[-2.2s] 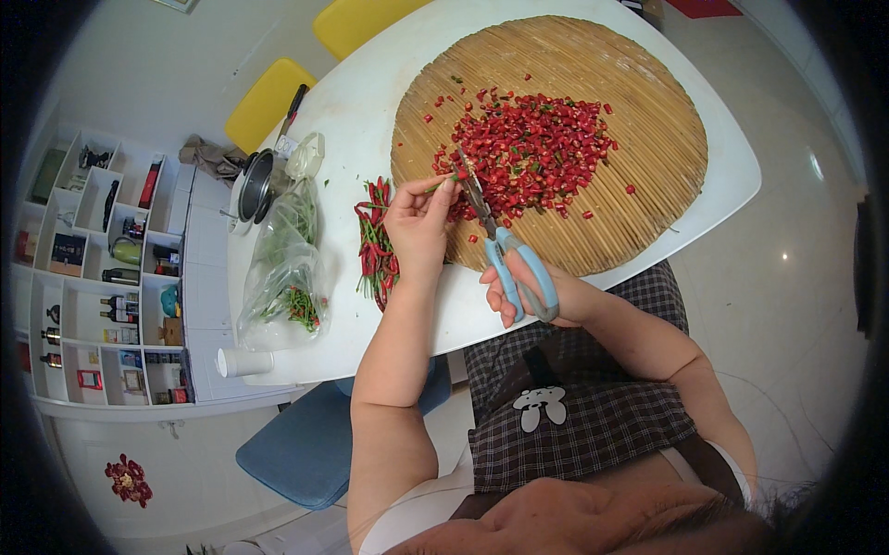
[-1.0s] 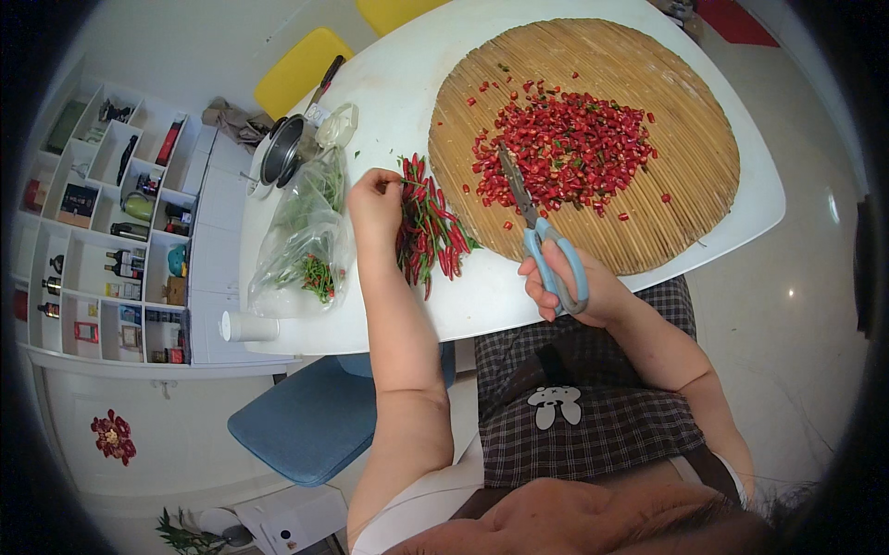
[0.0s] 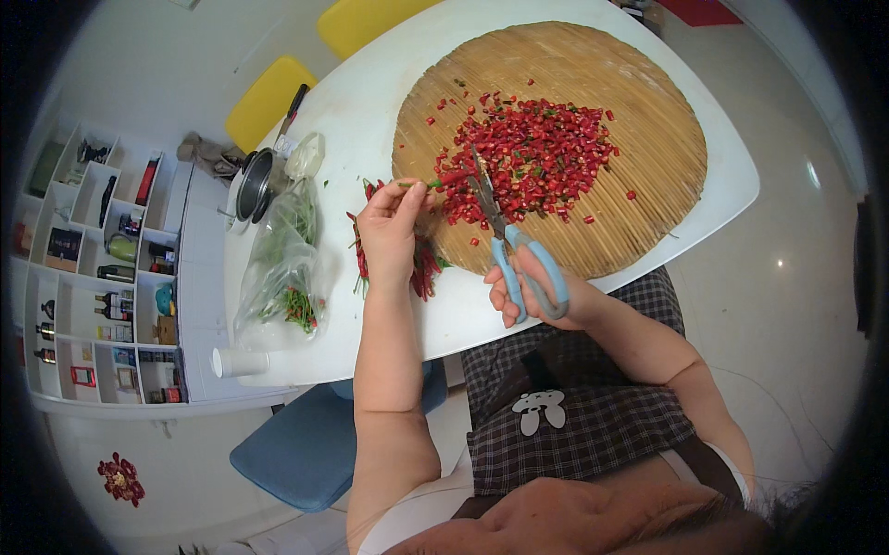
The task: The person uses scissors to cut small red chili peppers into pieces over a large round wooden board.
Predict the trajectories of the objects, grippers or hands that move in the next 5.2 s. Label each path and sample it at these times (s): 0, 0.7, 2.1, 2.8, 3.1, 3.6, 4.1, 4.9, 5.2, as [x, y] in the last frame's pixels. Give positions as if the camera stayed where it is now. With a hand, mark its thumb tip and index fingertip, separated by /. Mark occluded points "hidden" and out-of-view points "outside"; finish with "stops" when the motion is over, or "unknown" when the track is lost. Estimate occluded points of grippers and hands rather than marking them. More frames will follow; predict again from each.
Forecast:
red chili pepper with green stem: [447, 180] [455, 178] [457, 181] [456, 179] [458, 183] [456, 180] [460, 184] [347, 219] hidden
left hand: [418, 188]/[418, 182] [427, 187]/[427, 182] [437, 188]/[436, 182] [434, 185]/[433, 181] [441, 188]/[440, 182] [437, 187]/[436, 180] [445, 189]/[444, 183] [344, 229]/[342, 228] [302, 303]/[302, 299]

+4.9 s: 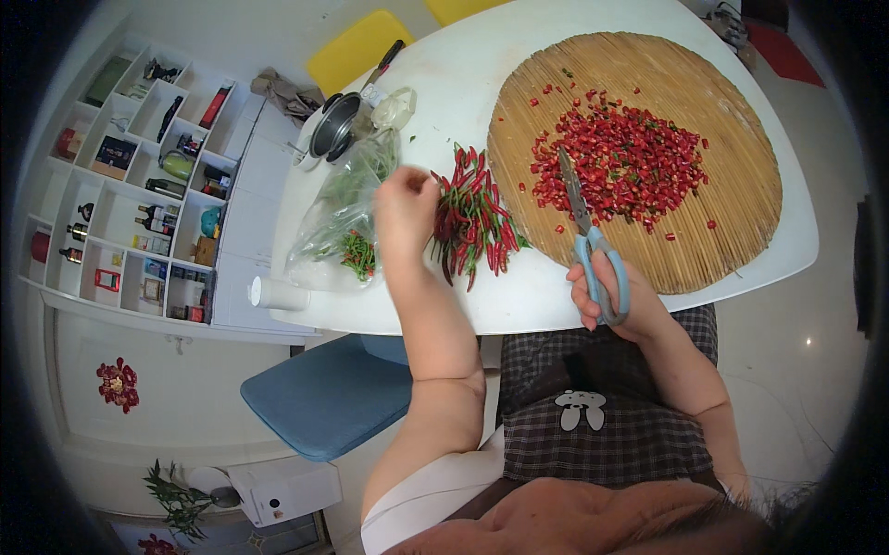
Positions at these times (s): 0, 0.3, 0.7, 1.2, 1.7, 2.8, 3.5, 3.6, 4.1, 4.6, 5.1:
small bunch of red chili peppers: hidden hidden hidden [446, 186] [458, 183] [528, 170] [532, 181] [532, 182] [535, 181] stops
left hand: [431, 185]/[428, 184] [367, 250]/[366, 246] [361, 235]/[358, 237] [455, 199]/[445, 203] [452, 176]/[448, 174] [495, 163]/[498, 158] [506, 166]/[506, 160] [505, 166]/[505, 161] [506, 164]/[507, 161] [511, 168]/[511, 166] [513, 167]/[513, 165]

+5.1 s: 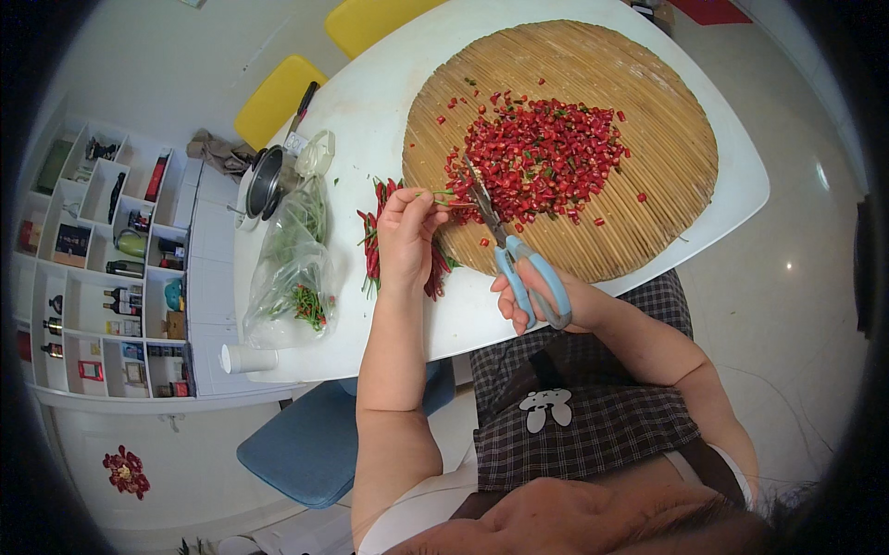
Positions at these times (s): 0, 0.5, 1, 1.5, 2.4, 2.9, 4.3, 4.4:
small bunch of red chili peppers: [454, 198] [455, 199] [457, 199] [459, 201] [460, 202] [457, 199] [294, 309] [294, 309]
left hand: [425, 193]/[425, 191] [425, 193]/[425, 193] [432, 194]/[429, 194] [437, 195]/[432, 196] [436, 197]/[434, 198] [434, 195]/[432, 195] [301, 304]/[289, 306] [301, 302]/[287, 305]

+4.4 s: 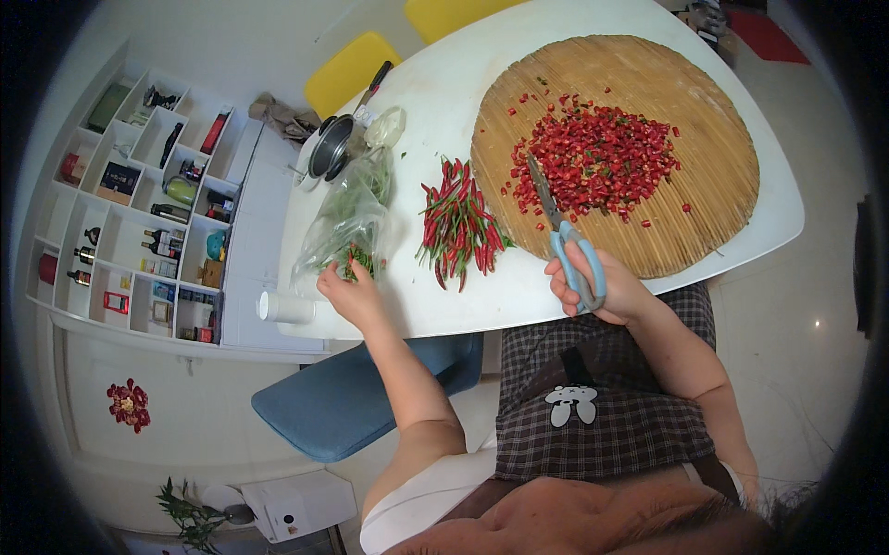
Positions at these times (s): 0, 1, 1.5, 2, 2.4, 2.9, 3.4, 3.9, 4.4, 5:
red chili pepper with green stem: hidden [490, 179] [537, 174] [529, 171] [534, 174] [532, 174] [534, 172] [530, 170] stops
left hand: [352, 261]/[337, 262] [474, 172]/[470, 170] [526, 179]/[522, 175] [518, 183]/[515, 175] [527, 186]/[524, 177] [524, 185]/[521, 177] [529, 185]/[526, 175] [523, 179]/[522, 175] stops

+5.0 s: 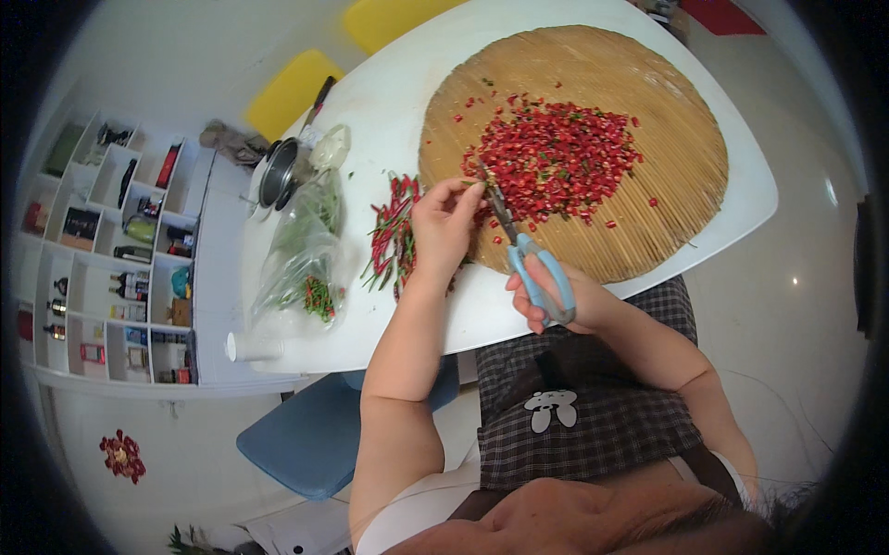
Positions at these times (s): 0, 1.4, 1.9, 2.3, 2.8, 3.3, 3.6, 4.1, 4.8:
blue-handled scissors: [517, 244] [519, 242] [519, 239] [522, 238] [522, 237] [526, 234] [539, 224] stops
thin red chili pepper with green stem: hidden [384, 212] [452, 183] [482, 183] [485, 187] [474, 186] [461, 180] hidden hidden
left hand: [479, 188]/[479, 185] [392, 226]/[390, 222] [433, 175]/[440, 172] [456, 184]/[455, 180] [472, 194]/[471, 187] [463, 190]/[461, 185] [454, 180]/[448, 172] [498, 166]/[494, 162] [307, 301]/[296, 296]
right hand: [534, 253]/[512, 287] [528, 257]/[516, 287] [534, 251]/[517, 282] [536, 255]/[510, 281] [540, 250]/[515, 280] [553, 240]/[514, 276] [566, 228]/[520, 268] [571, 225]/[524, 266] [566, 232]/[528, 268]

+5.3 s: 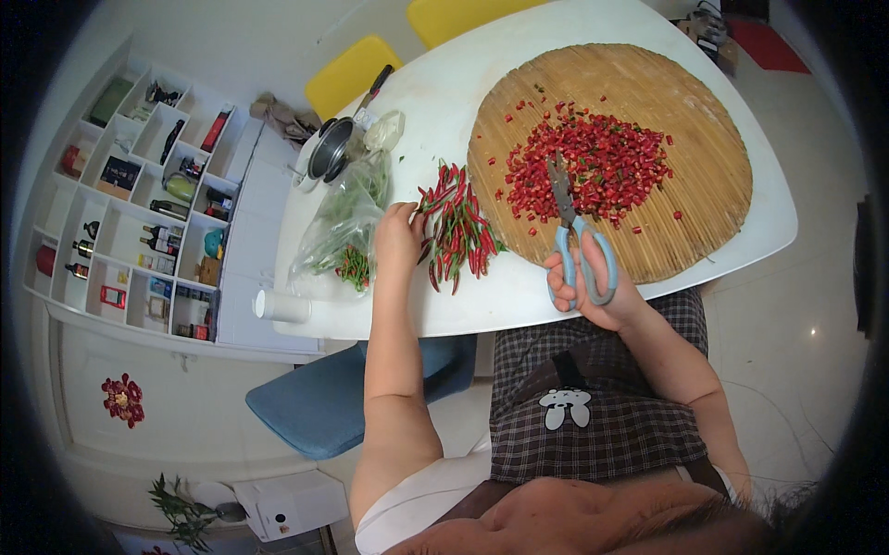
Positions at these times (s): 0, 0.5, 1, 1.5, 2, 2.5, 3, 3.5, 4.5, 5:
plump red chili pepper with green stem: hidden [438, 193] [523, 175] [528, 172] [527, 174] [521, 177] [527, 177] [526, 174] [527, 174] [536, 179]
left hand: [418, 216]/[416, 208] [429, 198]/[429, 197] [495, 178]/[494, 173] [497, 177]/[495, 174] [505, 176]/[504, 172] [500, 183]/[500, 178] [509, 183]/[509, 177] [508, 180]/[506, 176] [514, 183]/[512, 180] [526, 191]/[524, 183]
right hand: [590, 232]/[554, 262] [586, 234]/[547, 267] [578, 234]/[543, 263] [577, 236]/[541, 264] [575, 237]/[542, 268] [577, 240]/[542, 270] [571, 245]/[544, 271] stops

